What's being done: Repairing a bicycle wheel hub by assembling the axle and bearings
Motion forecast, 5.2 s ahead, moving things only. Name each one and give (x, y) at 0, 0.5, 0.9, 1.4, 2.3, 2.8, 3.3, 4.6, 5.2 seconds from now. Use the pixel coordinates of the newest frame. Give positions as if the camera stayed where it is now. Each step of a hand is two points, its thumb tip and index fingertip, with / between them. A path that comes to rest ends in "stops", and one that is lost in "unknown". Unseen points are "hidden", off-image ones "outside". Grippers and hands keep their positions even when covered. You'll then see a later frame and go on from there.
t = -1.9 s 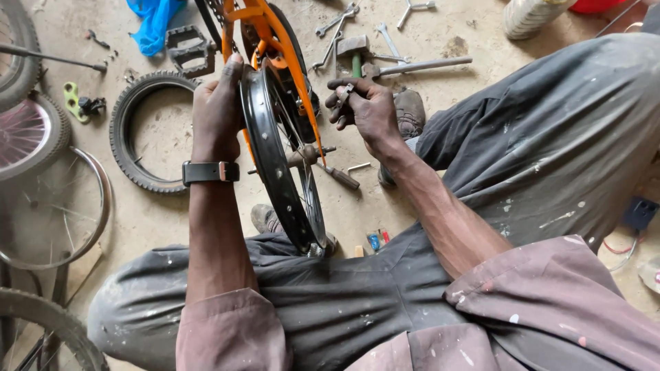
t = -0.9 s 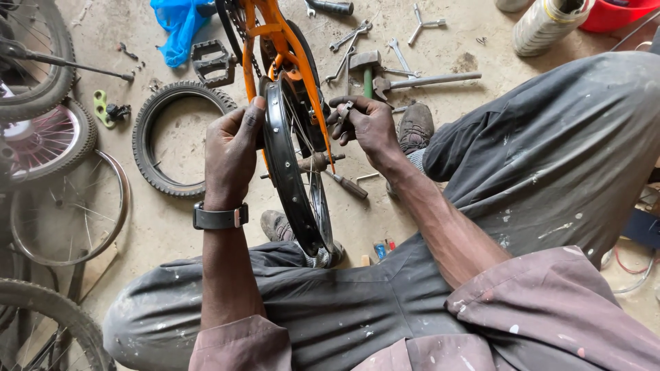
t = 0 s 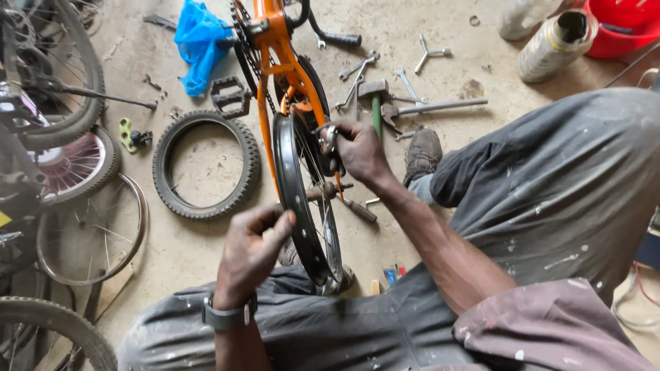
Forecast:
black spoked bicycle wheel without tire: (307, 199) (311, 202) (310, 204) (290, 206) (286, 210) (291, 205) (304, 184) (295, 212) (293, 213)
round metal spoke wrench: (329, 137) (318, 136) (319, 150) (318, 187) (325, 174) (310, 168) hidden hidden hidden
left hand: (295, 219)/(298, 229) (319, 274)/(310, 270) (317, 294)/(323, 285) (290, 220)/(266, 175) (277, 210)/(270, 184) (280, 206)/(272, 183) (280, 195)/(279, 173) (286, 205)/(283, 189) (287, 206)/(266, 178)
right hand: (327, 133)/(319, 129) (308, 134)/(303, 123) (306, 149)/(302, 134) (305, 181)/(293, 175) (315, 165)/(305, 161) (311, 161)/(295, 156) (295, 164)/(291, 152) (290, 194)/(281, 183) (306, 190)/(283, 178)

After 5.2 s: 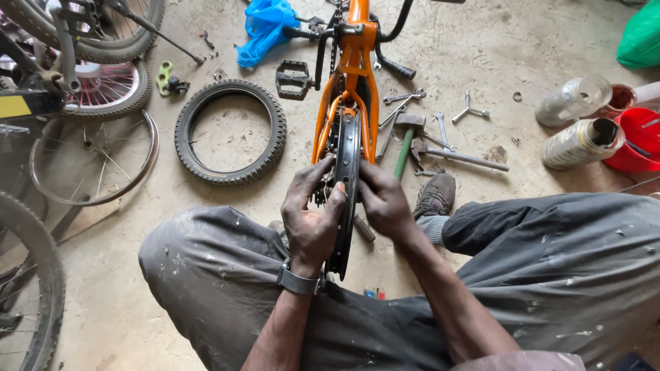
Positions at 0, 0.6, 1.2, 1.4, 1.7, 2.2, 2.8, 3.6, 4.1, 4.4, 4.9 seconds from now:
left hand: (344, 186)/(334, 156) (341, 198)/(329, 165) (344, 196)/(333, 159) (347, 194)/(344, 154) (345, 197)/(342, 158) (344, 189)/(343, 157) (344, 183)/(350, 159) (338, 201)/(340, 207) (342, 184)/(346, 205) (337, 213)/(339, 223) (339, 226)/(340, 227)
right hand: (355, 181)/(340, 163) (330, 176)/(337, 166) (348, 182)/(338, 160) (343, 175)/(350, 157) (337, 173)/(349, 166) (345, 185)/(347, 187) (341, 163)/(355, 160) (403, 138)/(405, 138) (410, 131)/(412, 139) (411, 133)/(414, 137) (404, 136)/(407, 137)

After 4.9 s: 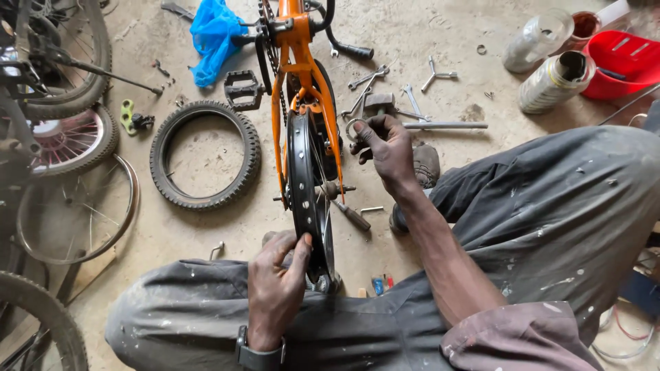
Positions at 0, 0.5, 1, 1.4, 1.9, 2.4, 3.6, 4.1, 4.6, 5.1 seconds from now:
round metal spoke wrench: (357, 130) (355, 140) (350, 139) stops
left hand: (308, 239)/(312, 238) (299, 178)/(298, 210) (297, 164)/(304, 195) (293, 174)/(304, 201) (310, 239)/(313, 248) (300, 190)/(287, 167) (296, 177)/(297, 149) (290, 181)/(295, 157) (291, 180)/(300, 160) (287, 186)/(299, 163)
right hand: (359, 126)/(363, 126) (358, 129)/(361, 137) (352, 134)/(355, 140) stops

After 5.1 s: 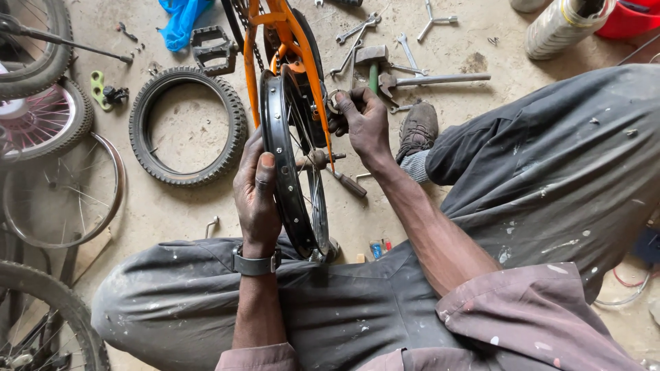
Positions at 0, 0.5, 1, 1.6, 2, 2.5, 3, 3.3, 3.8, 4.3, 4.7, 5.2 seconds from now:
left hand: (268, 159)/(280, 132) (279, 171)/(282, 141) (278, 165)/(286, 158) (297, 193)/(305, 211) (264, 166)/(269, 152) (269, 174)/(278, 203) (279, 174)/(279, 205) (275, 190)/(281, 181) (274, 179)/(264, 135) (274, 172)/(277, 146) (279, 173)/(284, 168) (272, 164)/(282, 138)

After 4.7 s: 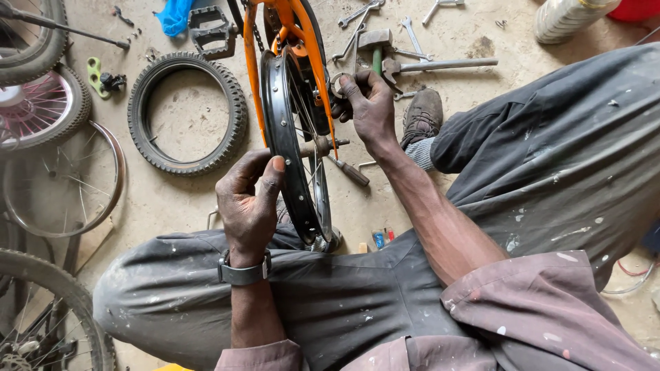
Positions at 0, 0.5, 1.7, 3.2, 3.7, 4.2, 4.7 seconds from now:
black spoked bicycle wheel without tire: (296, 150) (298, 150) (297, 151) (308, 118) (311, 125) (298, 138) (292, 135)
round metal spoke wrench: (340, 86) (343, 85) (345, 80) (297, 75) (311, 73) (324, 79) (321, 80)
left hand: (282, 159)/(287, 154) (275, 150)/(284, 124) (245, 80)/(266, 87) (285, 127)/(258, 71) (277, 123)/(264, 71) (270, 121)/(254, 71) (269, 119)/(258, 66)
right hand: (343, 75)/(346, 83) (344, 79)/(345, 82) (349, 70)/(351, 79) (302, 77)/(299, 68) (321, 65)/(314, 52) (341, 76)/(307, 56) (344, 79)/(309, 64)

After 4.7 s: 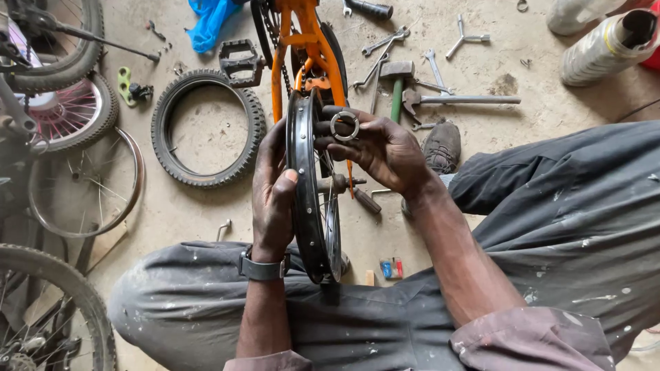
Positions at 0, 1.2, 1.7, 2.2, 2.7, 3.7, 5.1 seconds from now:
black spoked bicycle wheel without tire: (313, 189) (334, 191) (330, 175) (327, 162) (325, 227) (328, 220) (328, 209)
left hand: (293, 177)/(286, 118) (307, 164)/(297, 120) unknown
right hand: (367, 127)/(333, 109) (328, 127)/(324, 107) (330, 134)/(326, 116) (335, 153)/(331, 135) (328, 150)/(333, 132) (328, 141)/(329, 126) (323, 154)/(314, 130)

